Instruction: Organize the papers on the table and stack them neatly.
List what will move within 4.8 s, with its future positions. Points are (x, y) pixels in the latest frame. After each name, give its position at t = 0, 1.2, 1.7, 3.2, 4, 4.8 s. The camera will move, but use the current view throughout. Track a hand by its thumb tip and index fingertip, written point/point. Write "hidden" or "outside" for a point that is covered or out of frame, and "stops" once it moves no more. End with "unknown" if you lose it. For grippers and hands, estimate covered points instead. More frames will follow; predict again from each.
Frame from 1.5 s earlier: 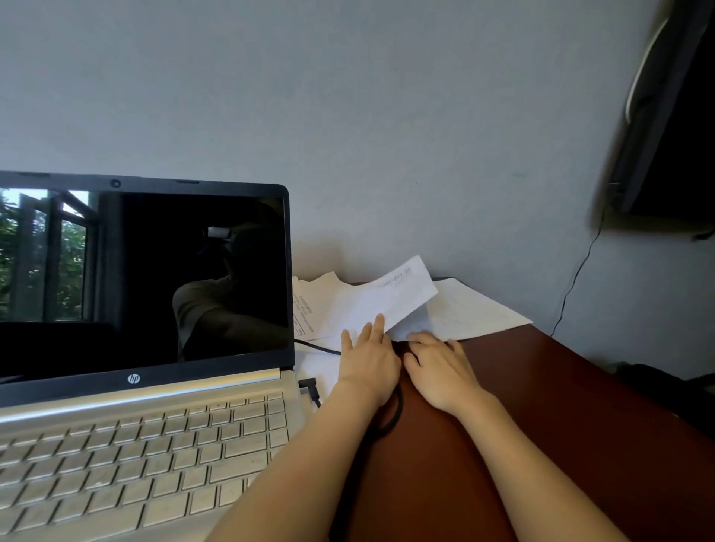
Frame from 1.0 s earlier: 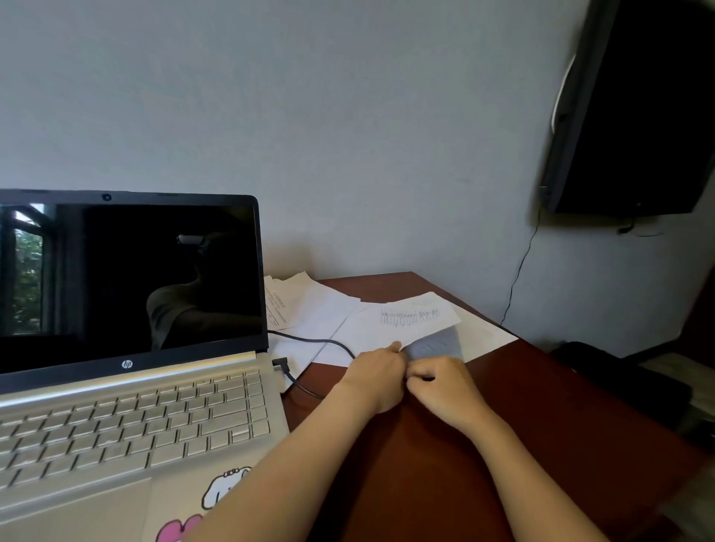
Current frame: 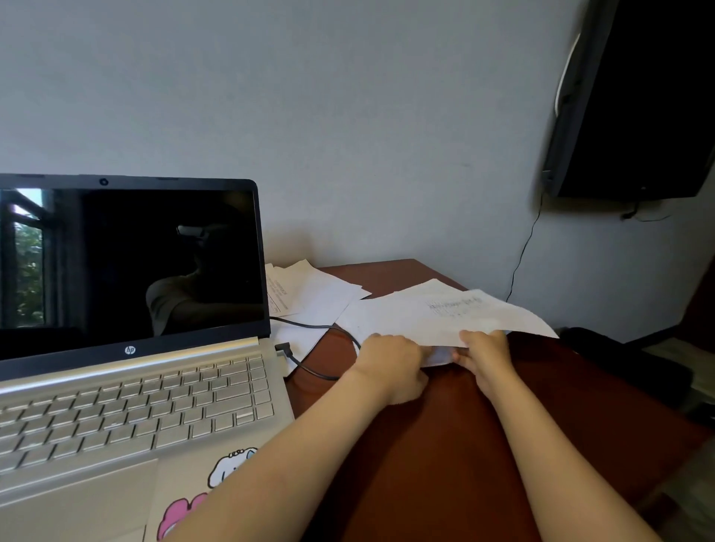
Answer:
bundle of white paper sheets: (436, 316) (423, 325) (433, 324) (422, 321) (421, 323) (444, 301)
left hand: (423, 356)/(421, 348) (324, 337)/(314, 324) (314, 323)/(306, 315) (360, 317)/(355, 308) (396, 351)/(387, 342) (396, 343)/(389, 325)
right hand: (462, 336)/(467, 322) (416, 323)/(422, 290) (365, 318)/(363, 320) (453, 326)/(446, 332) (452, 338)/(457, 338) (450, 350)/(451, 335)

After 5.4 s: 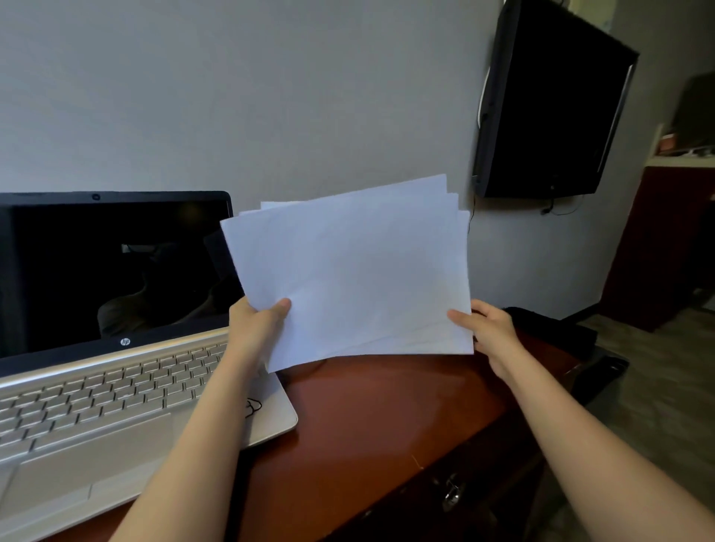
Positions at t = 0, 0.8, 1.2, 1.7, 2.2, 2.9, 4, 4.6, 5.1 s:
bundle of white paper sheets: (357, 274) (401, 278) (395, 284) (395, 282) (377, 273) (207, 229) outside outside outside
left hand: (285, 300)/(281, 287) (339, 272)/(326, 260) (335, 290)/(316, 273) (335, 323)/(322, 305) (298, 305)/(291, 298) (141, 283)/(135, 273) unknown
right hand: (448, 312)/(450, 303) (486, 273)/(488, 263) (475, 284)/(479, 275) (462, 313)/(465, 297) (448, 308)/(451, 301) (263, 290)/(262, 274) outside outside outside

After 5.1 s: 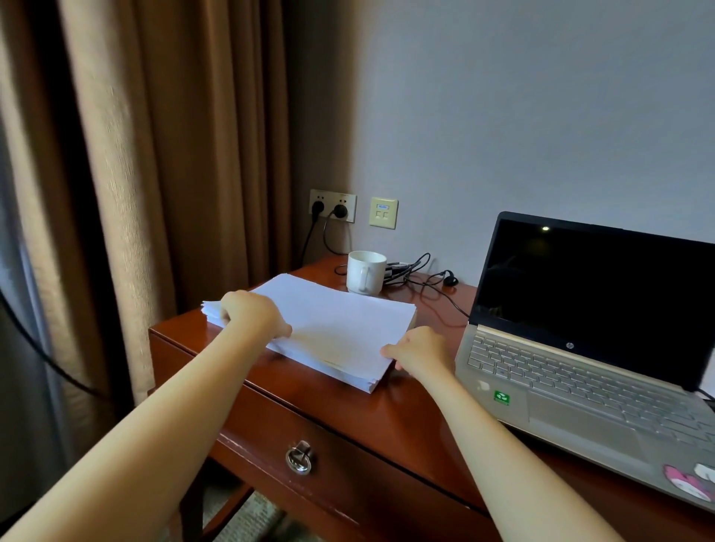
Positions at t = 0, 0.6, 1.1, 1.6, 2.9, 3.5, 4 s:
bundle of white paper sheets: (330, 321) (298, 322) (298, 322) (298, 322) hidden hidden hidden
bundle of printed paper sheets: (708, 378) (708, 378) (708, 378) (708, 378) outside outside outside
left hand: (284, 319)/(260, 335) (422, 305)/(411, 288) (569, 360)/(549, 321) outside/(712, 371) outside outside (713, 378)/(708, 374)
right hand: (385, 349)/(392, 358) (465, 337)/(470, 324) (608, 361)/(622, 345) outside outside outside outside

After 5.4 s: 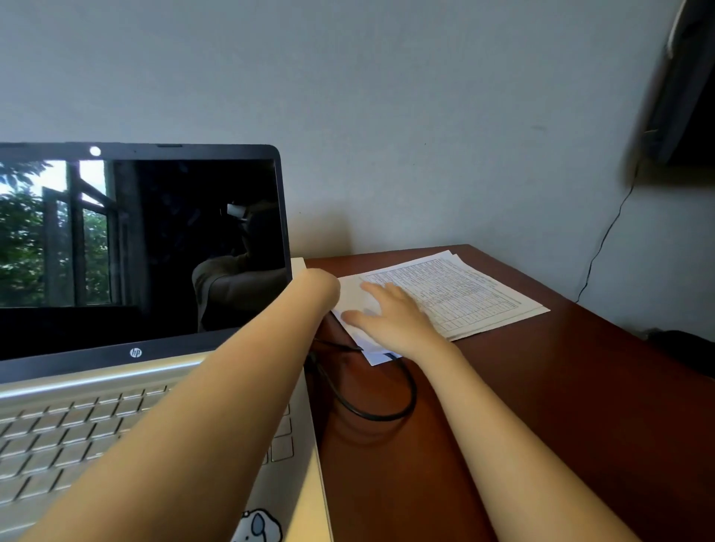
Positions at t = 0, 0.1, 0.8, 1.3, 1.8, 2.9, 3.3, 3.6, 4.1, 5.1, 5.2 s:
bundle of printed paper sheets: (436, 297) (435, 298) (445, 299) (439, 295) (414, 280) (422, 304) (422, 305) (422, 305) (431, 313) (418, 315) (419, 315)
left hand: (320, 304)/(317, 292) (317, 305)/(317, 292) (314, 290)/(320, 281) (405, 254)/(398, 240) (425, 245)/(424, 241) (362, 310)/(331, 282) (358, 301)/(334, 280) (363, 298)/(343, 286) (354, 278)/(325, 275) (352, 270)/(337, 274) (347, 268)/(328, 271)
right hand: (345, 312)/(359, 280) (349, 330)/(367, 299) (357, 321)/(394, 298) (357, 296)/(371, 279) (424, 264)/(411, 266) (488, 311)/(537, 267) (472, 305)/(503, 294) (460, 300)/(486, 285) (458, 284)/(496, 268) (454, 271)/(461, 272) (456, 272)/(478, 268)

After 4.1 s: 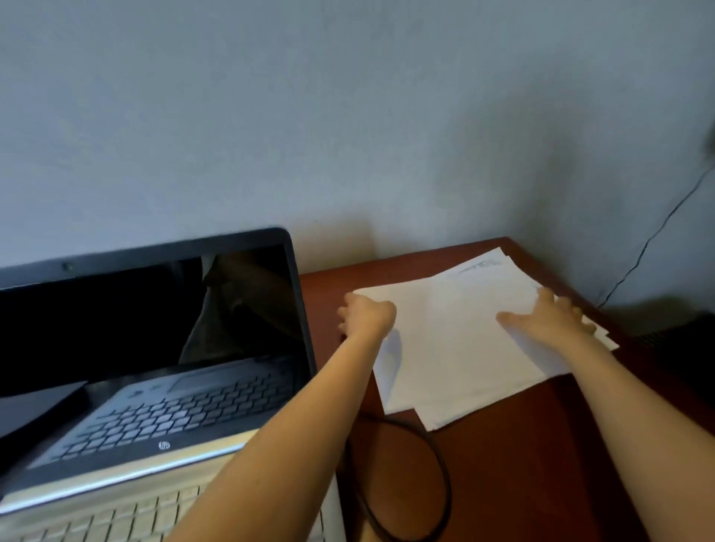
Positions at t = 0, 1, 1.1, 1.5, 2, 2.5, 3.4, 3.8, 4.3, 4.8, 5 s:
bundle of printed paper sheets: (464, 338) (449, 339) (450, 340) (449, 357) (458, 205) (450, 240) (446, 191) (331, 85) outside outside outside
left hand: (380, 312)/(348, 299) (379, 305)/(361, 301) (373, 302)/(351, 297) (372, 334)/(367, 332) (379, 197)/(376, 190) (363, 228)/(361, 220) (352, 163)/(338, 174) (176, 26)/(176, 25) outside outside unknown
right hand: (497, 313)/(542, 289) (492, 292)/(499, 287) (495, 295)/(519, 282) (516, 314)/(550, 297) (539, 200)/(541, 189) (543, 230)/(540, 218) (523, 184)/(525, 191) (430, 96)/(433, 105) (96, 40)/(128, 49) outside outside

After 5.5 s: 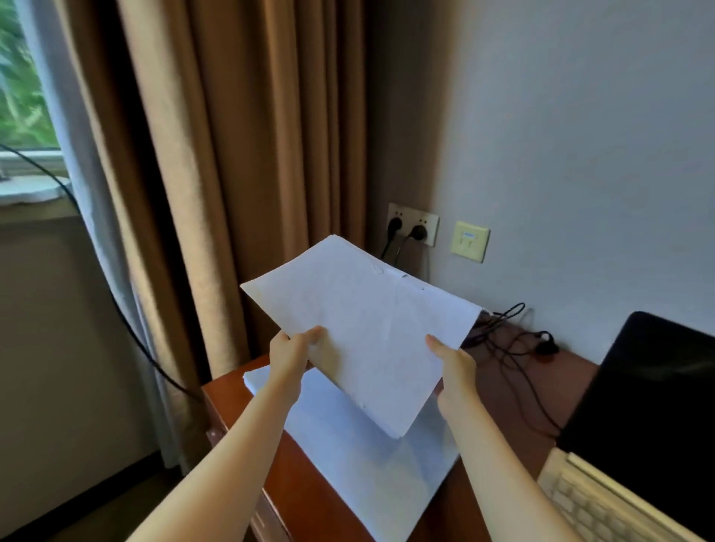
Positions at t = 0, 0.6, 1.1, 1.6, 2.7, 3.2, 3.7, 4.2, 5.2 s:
bundle of printed paper sheets: (366, 326) (358, 421) (367, 416) (364, 432) (365, 439) (378, 410) (379, 405) (385, 358) (383, 402)
thick stack of white paper: (357, 458) (357, 458) (367, 425) (365, 436) (365, 442) (379, 406) (380, 400) (383, 365) (381, 406)
left hand: (319, 327)/(308, 324) (279, 390)/(254, 371) (306, 374)/(286, 353) (276, 377)/(260, 392) (282, 402)/(278, 397) (308, 360)/(295, 336) (305, 354)/(296, 337) (324, 341)/(310, 320) (340, 327)/(319, 269)
right hand: (420, 342)/(423, 335) (425, 419)/(426, 417) (432, 425)/(469, 416) (454, 437)/(469, 434) (450, 432)/(476, 406) (467, 395)/(490, 367) (461, 397)/(473, 380) (445, 293)/(462, 279) (435, 329)/(472, 307)

